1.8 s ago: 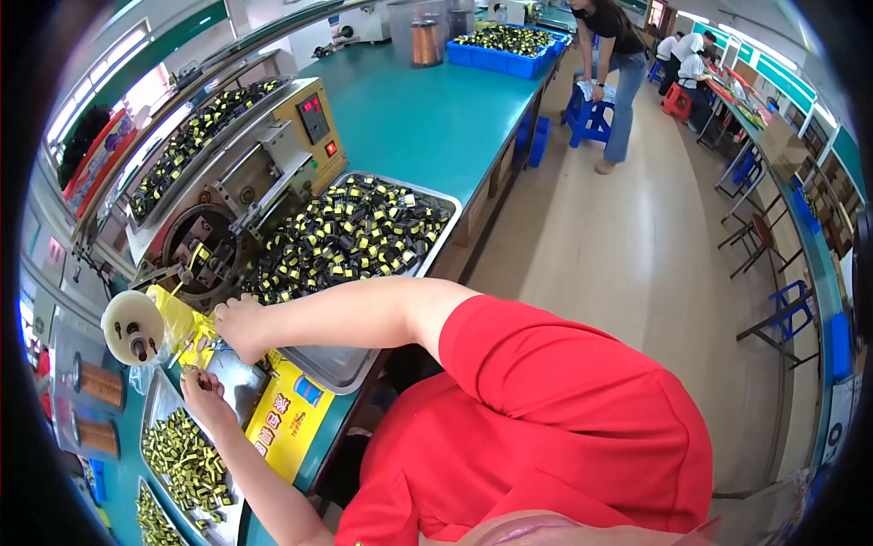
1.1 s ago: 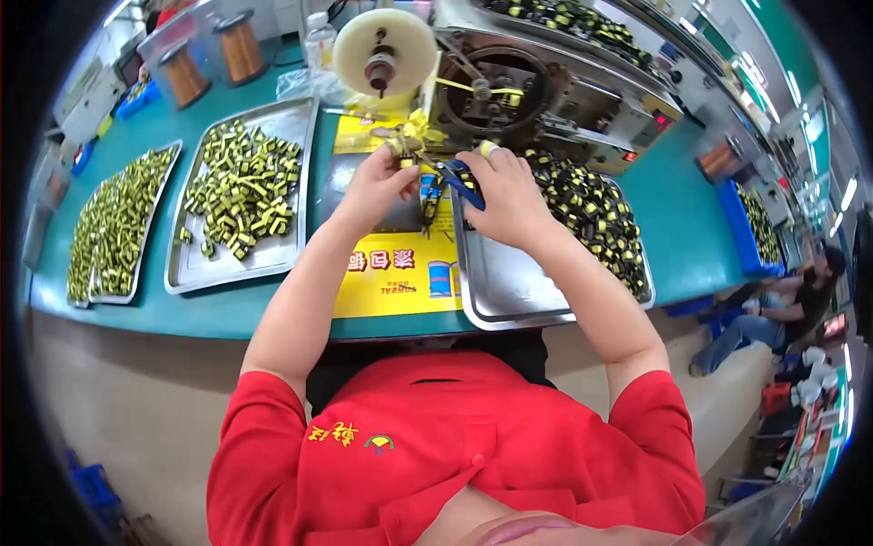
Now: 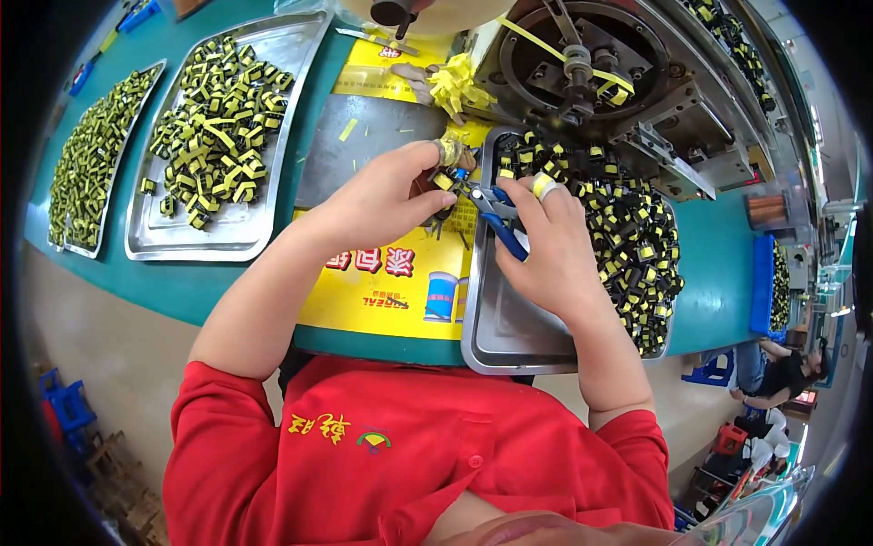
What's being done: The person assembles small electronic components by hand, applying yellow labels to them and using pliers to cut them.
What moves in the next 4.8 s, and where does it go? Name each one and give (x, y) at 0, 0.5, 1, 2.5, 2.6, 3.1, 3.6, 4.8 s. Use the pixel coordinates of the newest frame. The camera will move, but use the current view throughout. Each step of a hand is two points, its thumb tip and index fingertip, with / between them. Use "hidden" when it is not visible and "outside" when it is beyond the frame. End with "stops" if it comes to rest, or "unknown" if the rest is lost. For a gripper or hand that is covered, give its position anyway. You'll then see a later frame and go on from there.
blue-handled cutting pliers: (496, 216) (494, 216) (489, 226) (501, 279) (583, 314) (387, 137) (382, 120) (382, 120)
small black and yellow component: (443, 180) (438, 182) (431, 180) (456, 266) (385, 309) (335, 297) (400, 259) (578, 124)
left hand: (449, 198)/(443, 180) (447, 197)/(433, 182) (431, 195)/(448, 165) (441, 282)/(447, 249) (386, 323)/(380, 284) (355, 302)/(354, 270) (418, 245)/(413, 207) (539, 311)/(547, 304)
right hand: (512, 241)/(507, 184) (510, 240)/(504, 188) (500, 251)/(493, 200) (517, 292)/(518, 264) (583, 331)/(587, 300) (370, 178)/(412, 132) (417, 275)/(404, 235) (551, 114)/(585, 124)

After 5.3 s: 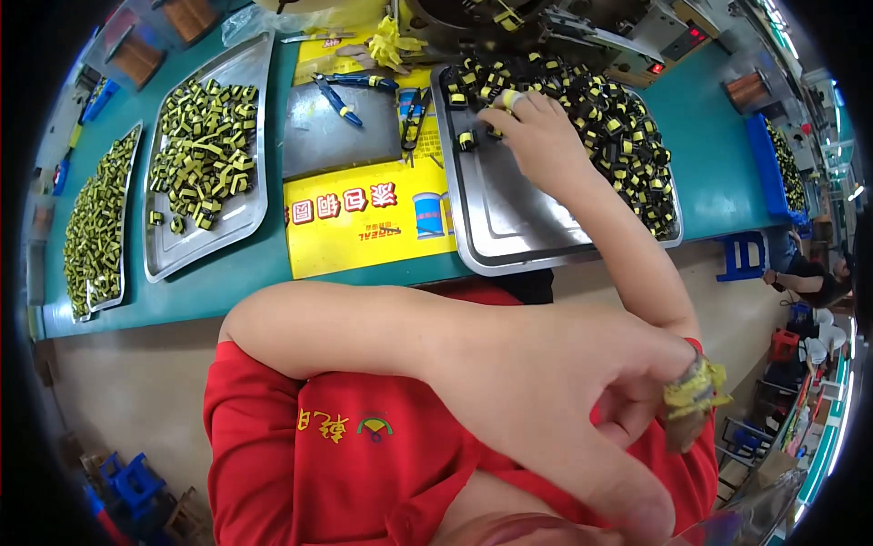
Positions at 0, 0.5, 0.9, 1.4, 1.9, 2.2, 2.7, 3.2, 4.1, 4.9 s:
small black and yellow component: (509, 19) (509, 19) (509, 19) (456, 72) (433, 99) (417, 98) (466, 97) (446, 116) hidden hidden
small black and yellow component: (492, 131) (494, 191) (506, 199) (509, 76) (494, 32) (484, 32) (484, 32) (446, 76) hidden hidden
small black and yellow component: hidden hidden hidden hidden hidden hidden (497, 199) (496, 79) (474, 32) hidden
small black and yellow component: hidden hidden hidden hidden hidden hidden hidden hidden (464, 148) (525, 209)
handful of black and yellow components: hidden hidden hidden hidden hidden hidden hidden hidden (423, 89) (474, 87)
left hand: (642, 527)/(621, 436) (688, 509)/(671, 439) (481, 71)/(509, 101) (442, 51)/(469, 76) (435, 59)/(456, 75) (418, 54)/(440, 69) (449, 48)/(491, 65) (437, 56)/(452, 91) (410, 55)/(428, 84) (451, 43)/(500, 61)
right hand: (507, 135)/(497, 116) (505, 200)/(490, 175) (512, 212)/(501, 192) (503, 85)/(528, 71) (481, 34)/(509, 32) (499, 102)/(509, 71) (502, 213)/(492, 188) (490, 95)/(507, 76) (461, 168)/(464, 155) (503, 224)/(492, 203)

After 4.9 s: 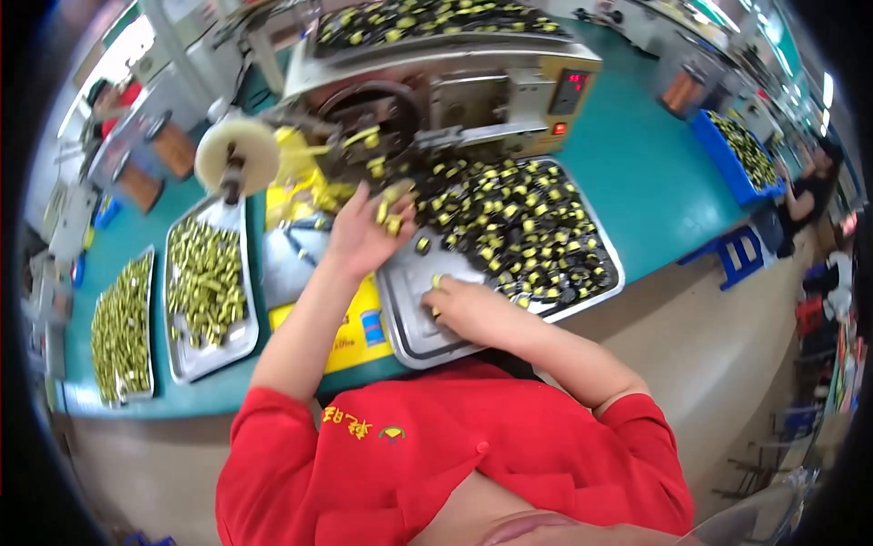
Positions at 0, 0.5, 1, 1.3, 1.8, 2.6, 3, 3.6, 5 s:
small black and yellow component: (436, 311) (370, 210) (359, 177) (347, 179) (347, 179) (333, 221) hidden hidden hidden
small black and yellow component: hidden hidden hidden hidden (424, 250) (440, 291) (399, 182) (392, 169) hidden
handful of black and yellow components: (390, 214) (365, 237) (373, 238) (364, 228) (367, 239) (366, 232) (371, 237) hidden (358, 244)
left hand: (363, 182)/(405, 185) (356, 204)/(376, 226) (365, 205)/(385, 222) (356, 205)/(376, 207) (361, 211)/(376, 205) (345, 209)/(371, 209) (358, 214)/(376, 207) (436, 327)/(433, 304) (349, 211)/(365, 212)
right hand: (442, 322)/(429, 306) (392, 210)/(410, 196) (387, 178)/(409, 164) (414, 221)/(428, 221) (424, 260)/(416, 240) (435, 307)/(432, 282) (393, 199)/(403, 180) (391, 188)/(414, 165) (385, 194)/(401, 180)

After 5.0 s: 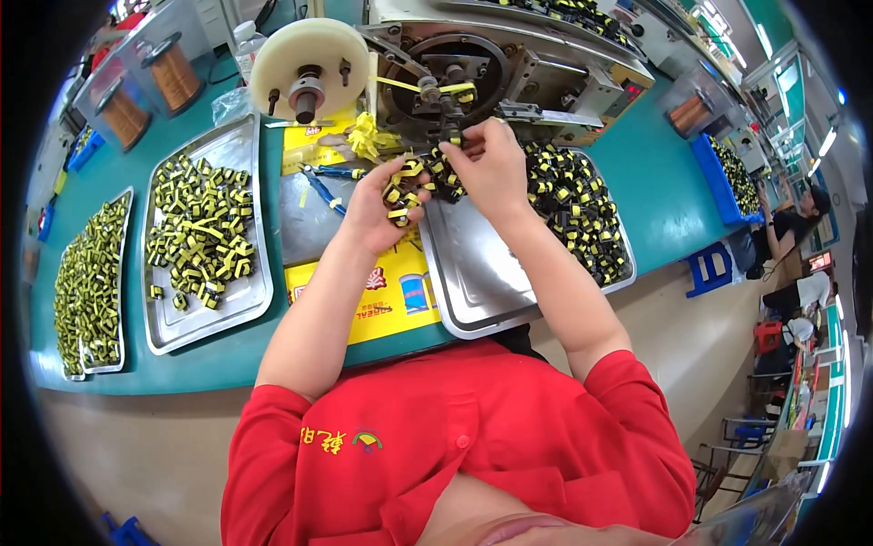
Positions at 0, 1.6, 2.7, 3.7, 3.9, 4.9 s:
small black and yellow component: (454, 139) (444, 118) hidden hidden hidden hidden
handful of black and yellow components: (401, 195) (448, 150) (399, 191) (403, 194) (403, 194) hidden
small black and yellow component: hidden hidden (468, 241) (454, 125) (455, 124) (403, 228)
left hand: (398, 158)/(415, 163) (427, 110)/(464, 121) (398, 160)/(409, 157) (402, 164)/(414, 159) (403, 162)/(416, 159) (225, 246)/(210, 244)
right hand: (447, 148)/(467, 137) (463, 215)/(452, 205) (469, 256)/(462, 237) (447, 129)/(467, 124) (446, 130)/(467, 126) (413, 239)/(418, 224)

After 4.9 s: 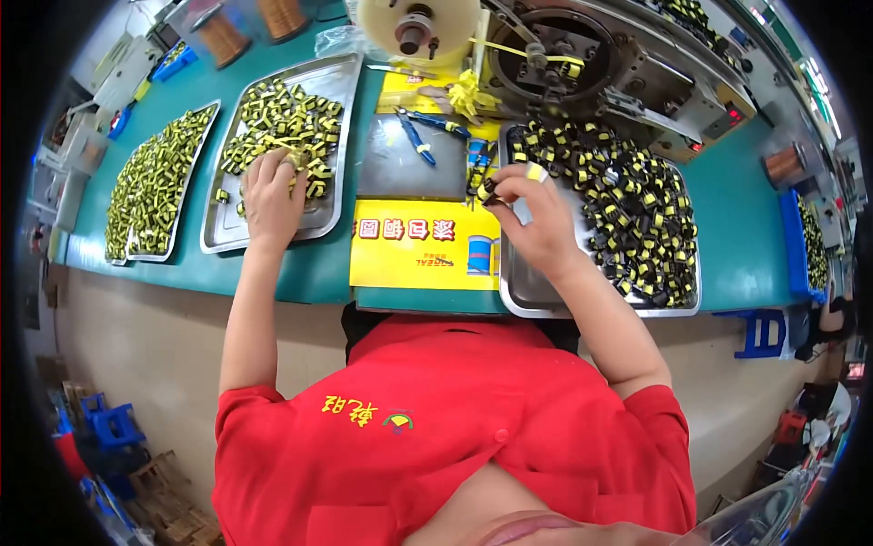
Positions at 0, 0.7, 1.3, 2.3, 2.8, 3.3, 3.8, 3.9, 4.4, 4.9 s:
small black and yellow component: (487, 191) (481, 200) (475, 206) (474, 209) (472, 209) (688, 10) hidden hidden hidden hidden
left hand: (305, 168)/(291, 163) (477, 215)/(477, 189) (479, 221)/(470, 197) (464, 207)/(469, 219) (455, 201)/(464, 220) (452, 198)/(467, 221) (462, 209)/(469, 224) (464, 209)/(470, 224) (459, 210)/(463, 222) (467, 216)/(466, 223)
right hand: (494, 205)/(503, 191) (494, 214)/(496, 186) (490, 218)/(487, 196) (479, 228)/(490, 216) (472, 225)/(477, 199) (681, 19)/(697, 7) (655, 96)/(660, 86) (577, 157)/(580, 138) (501, 166)/(510, 149) (587, 231)/(591, 219)

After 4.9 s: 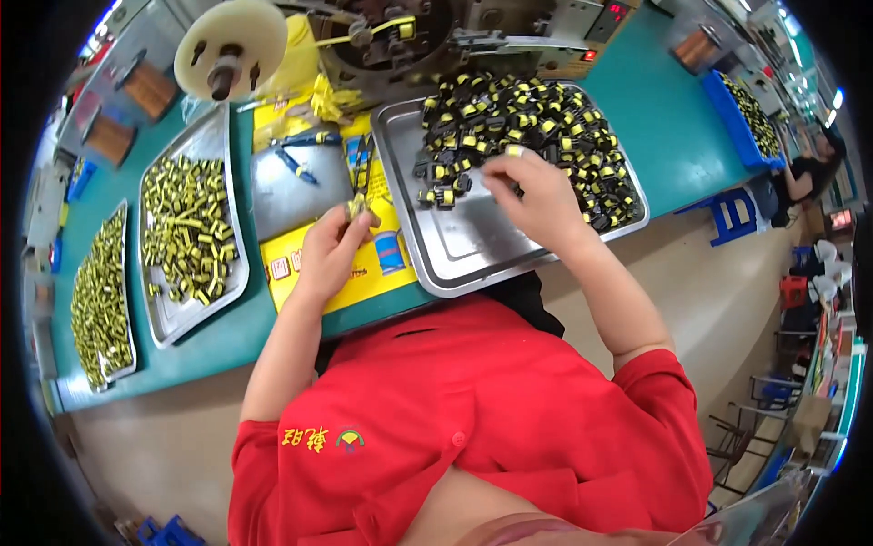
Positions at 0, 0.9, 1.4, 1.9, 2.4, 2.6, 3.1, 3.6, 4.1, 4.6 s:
small black and yellow component: hidden (450, 261) (396, 81) (386, 73) (394, 67) (394, 67) (367, 121) (365, 122) (368, 126) (376, 146)
small black and yellow component: hidden hidden hidden hidden (439, 230) (450, 247) (420, 98) (418, 66) (408, 69) (408, 69)
left hand: (365, 220)/(369, 227) (367, 80)/(407, 89) (363, 114)/(399, 124) (376, 106)/(409, 119) (367, 114)/(401, 124) (382, 84)/(423, 94) (371, 106)/(398, 127) (374, 104)/(401, 123) (368, 114)/(395, 123) (366, 110)/(397, 118)
right hand: (488, 185)/(488, 172) (457, 269)/(440, 246) (404, 95)/(429, 78) (408, 72)/(433, 61) (445, 240)/(434, 222) (458, 257)/(441, 237) (409, 111)/(431, 92) (405, 75)/(433, 65) (449, 241)/(443, 223) (460, 249)/(448, 229)

